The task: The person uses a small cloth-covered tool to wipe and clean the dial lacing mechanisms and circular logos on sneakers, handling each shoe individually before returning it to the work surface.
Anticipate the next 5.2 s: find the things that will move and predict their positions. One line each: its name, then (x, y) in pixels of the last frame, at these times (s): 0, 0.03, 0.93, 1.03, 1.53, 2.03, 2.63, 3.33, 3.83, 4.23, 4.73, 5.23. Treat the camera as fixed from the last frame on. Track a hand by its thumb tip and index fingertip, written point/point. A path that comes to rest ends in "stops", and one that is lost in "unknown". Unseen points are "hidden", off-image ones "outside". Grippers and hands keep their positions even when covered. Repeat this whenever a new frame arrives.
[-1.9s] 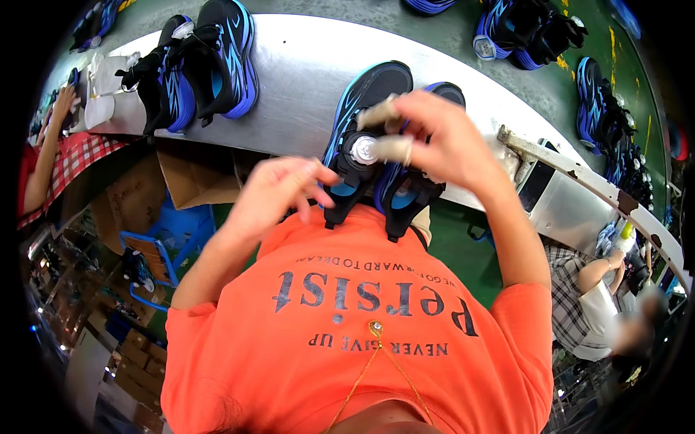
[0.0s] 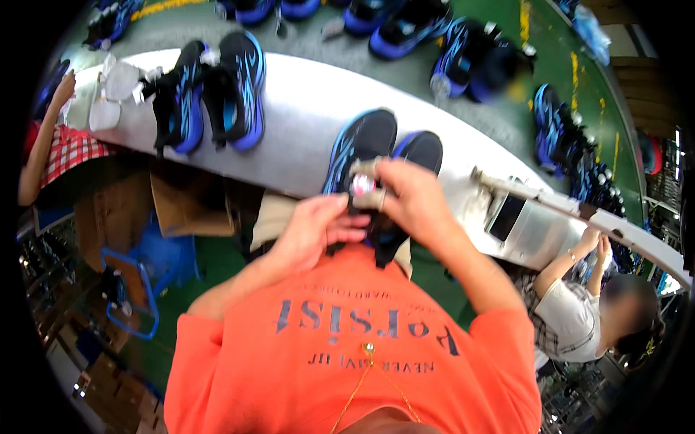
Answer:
black and blue dial sneaker: (357, 174) (359, 172) (376, 34) outside (396, 8) stops
black and blue dial sneaker: (410, 179) (410, 179) (419, 67) (422, 18) (441, 21) stops
black and blue dial sneaker: hidden hidden outside outside outside (377, 172) (456, 285) (456, 285) (456, 285) (456, 285) (436, 208) (429, 207)
black and blue dial sneaker: hidden hidden outside outside outside (435, 163) (442, 197) (436, 203) (443, 202) (453, 207) (453, 218) (453, 218)
black and blue dial sneaker: hidden hidden (505, 52) (506, 50) (517, 74) stops
left hand: (343, 196)/(358, 198) (344, 196)/(359, 199) (398, 77)/(384, 78) (401, 30)/(393, 26) outside (373, 208)/(376, 192) (396, 223)/(404, 192) (408, 172)/(416, 163) (423, 208)/(413, 213) (433, 215)/(430, 220) (355, 157)/(352, 141) (387, 172)/(383, 181)
right hand: (362, 198)/(363, 173) (362, 198)/(365, 174) (482, 70)/(492, 59) (498, 77)/(505, 58) (467, 132)/(468, 115) (414, 174)/(430, 138) (424, 175)/(428, 152) (433, 217)/(439, 186) (445, 214)/(441, 182) (444, 210)/(443, 179) (401, 158)/(383, 104) (406, 186)/(392, 151)

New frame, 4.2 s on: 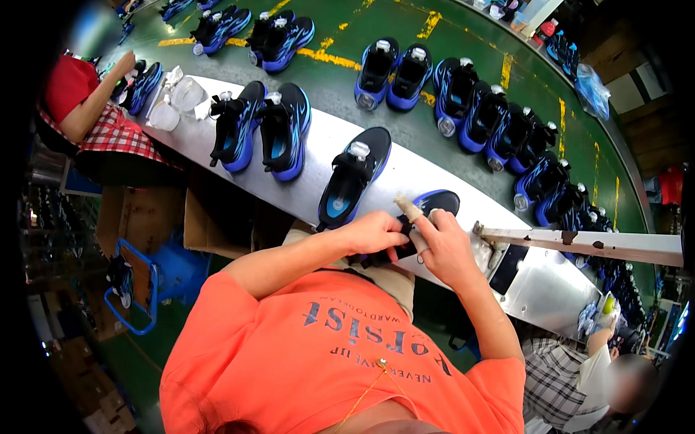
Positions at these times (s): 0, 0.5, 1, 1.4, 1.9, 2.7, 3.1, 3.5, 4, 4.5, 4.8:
black and blue dial sneaker: (354, 176) (358, 178) (372, 193) (381, 191) (391, 202) (401, 213) (407, 219) (418, 218) stops
black and blue dial sneaker: (418, 225) (417, 233) (417, 233) (417, 233) (417, 233) (432, 238) (438, 242) stops
left hand: (405, 239)/(404, 246) (341, 182)/(340, 170) (365, 195)/(363, 206) (377, 208)/(381, 218) (383, 219)/(389, 227) (403, 227)/(417, 218) (404, 224)/(421, 212) (415, 264)/(416, 265) (427, 266)/(434, 269) stops
right hand: (414, 232)/(410, 201) (375, 182)/(363, 139) (381, 210)/(369, 177) (392, 204)/(380, 169) (395, 210)/(385, 178) (438, 256)/(443, 233) (436, 258)/(442, 229) (438, 256)/(446, 236) (441, 262)/(444, 240) (438, 260)/(445, 239) (465, 246)/(465, 230)

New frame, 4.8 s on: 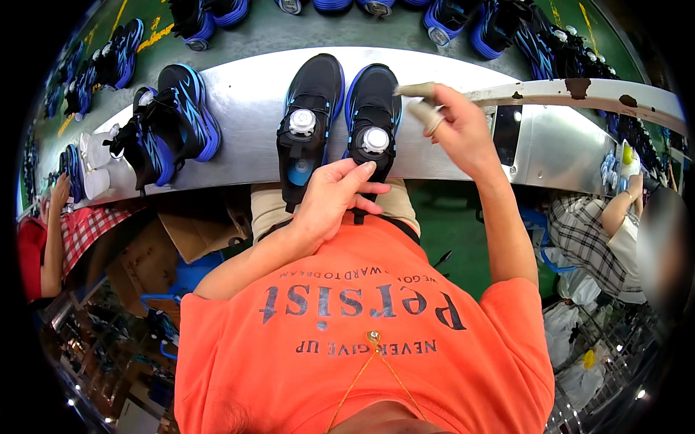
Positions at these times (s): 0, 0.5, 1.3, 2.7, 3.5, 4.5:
black and blue dial sneaker: (307, 126) (307, 126) (307, 126) (304, 137) (294, 142) (270, 104)
black and blue dial sneaker: (371, 130) (372, 132) (374, 130) (369, 140) (369, 140) (332, 104)
left hand: (371, 165)/(380, 170) (365, 161)/(379, 165) (371, 162)/(384, 165) (321, 149)/(318, 112) (311, 159)/(320, 138) (333, 163)/(328, 162)
right hand: (402, 125)/(395, 104) (372, 159)/(361, 135) (379, 154)/(376, 131) (286, 89)/(281, 76) (291, 88)/(285, 73) (223, 4)/outside

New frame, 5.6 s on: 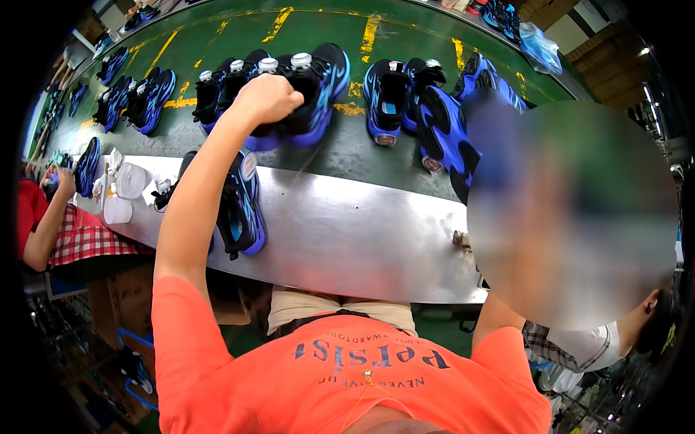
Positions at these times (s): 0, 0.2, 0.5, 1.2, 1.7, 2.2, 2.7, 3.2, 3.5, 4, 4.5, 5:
black and blue dial sneaker: (267, 100) (278, 86) (255, 90) stops
black and blue dial sneaker: (447, 136) (428, 155) (335, 252) (337, 227) (337, 227) (337, 227) (337, 227) (337, 227) (337, 227) (355, 228) (369, 241) (373, 242)
black and blue dial sneaker: (485, 89) (472, 183) (387, 249) (372, 260) (387, 253) (382, 258) (386, 261) (398, 259) (393, 274) stops
left hand: (299, 96)/(289, 104) (297, 104)/(288, 103) (305, 224)/(337, 207) (320, 258)/(337, 233) (363, 270)/(369, 255) (357, 248)/(362, 239) (378, 281)/(371, 291) (386, 288)/(388, 295) (305, 239)/(308, 222) (330, 222)/(333, 214) (361, 256)/(361, 262) (370, 263)/(375, 270)
right hand: (526, 139)/(518, 125) (443, 234)/(453, 217) (376, 320)/(369, 301) (383, 261)/(394, 237) (390, 276)/(396, 238) (393, 281)/(389, 256) (399, 294)/(389, 265) (395, 278)/(385, 249) (387, 235)/(375, 195) (362, 241)/(351, 212) (383, 259)/(360, 225) (376, 257)/(359, 231)

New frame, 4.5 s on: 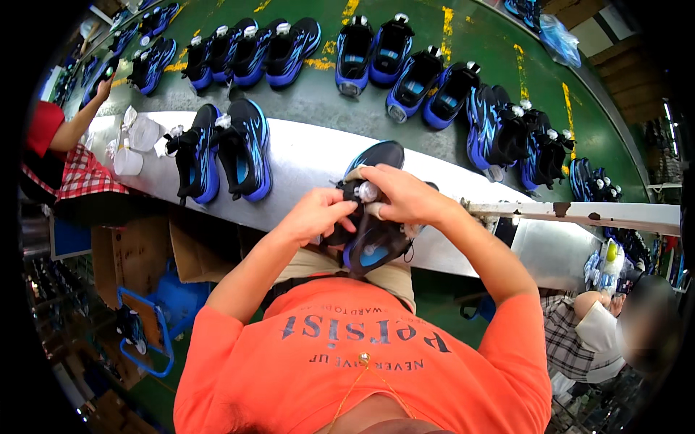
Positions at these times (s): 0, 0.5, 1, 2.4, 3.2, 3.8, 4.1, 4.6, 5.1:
black and blue dial sneaker: (364, 190) (368, 191) (372, 204) (382, 202) (382, 202) (372, 211) stops
black and blue dial sneaker: (389, 233) (389, 233) (403, 235) (409, 229) (407, 239) stops
left hand: (354, 204)/(355, 212) (364, 213)/(369, 222) (371, 195)/(362, 193) (399, 254)/(406, 259) (387, 251)/(385, 248) (380, 219)/(391, 196) (377, 220)/(389, 196) (370, 223)/(389, 208) (365, 218)/(374, 198)
right hand: (376, 208)/(355, 173) (369, 205)/(353, 177) (411, 216)/(404, 192) (412, 251)/(412, 226) (421, 224)/(422, 205) (360, 154)/(362, 134) (365, 157)/(363, 137) (362, 160)/(362, 139) (374, 156)/(371, 134)

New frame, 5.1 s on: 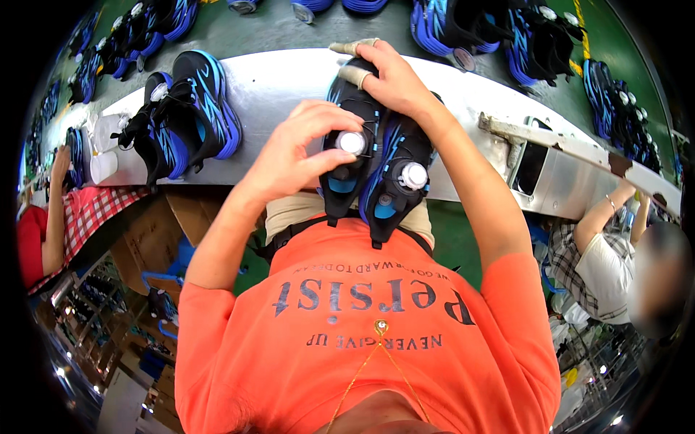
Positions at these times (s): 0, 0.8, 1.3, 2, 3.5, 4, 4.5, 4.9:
black and blue dial sneaker: (351, 143) (355, 136) (275, 120) (269, 22) outside stops
black and blue dial sneaker: (403, 174) (392, 156) (334, 119) (338, 25) outside stops
black and blue dial sneaker: hidden hidden outside outside (309, 115) stops
black and blue dial sneaker: hidden hidden outside outside (375, 123) (389, 133) (393, 131) (393, 128)
left hand: (345, 157)/(353, 130) (353, 230)/(369, 203) (324, 194)/(322, 172) (340, 95)/(321, 70) (338, 179)/(335, 149) (347, 122)/(344, 116) (385, 153)/(393, 161) (385, 160)/(392, 167)
right hand: (349, 72)/(341, 47) (420, 164)/(425, 134) (320, 20)/outside (420, 4)/outside (429, 134)/(404, 90) (400, 154)/(379, 131) (411, 148)/(382, 116) (390, 131)/(375, 97)

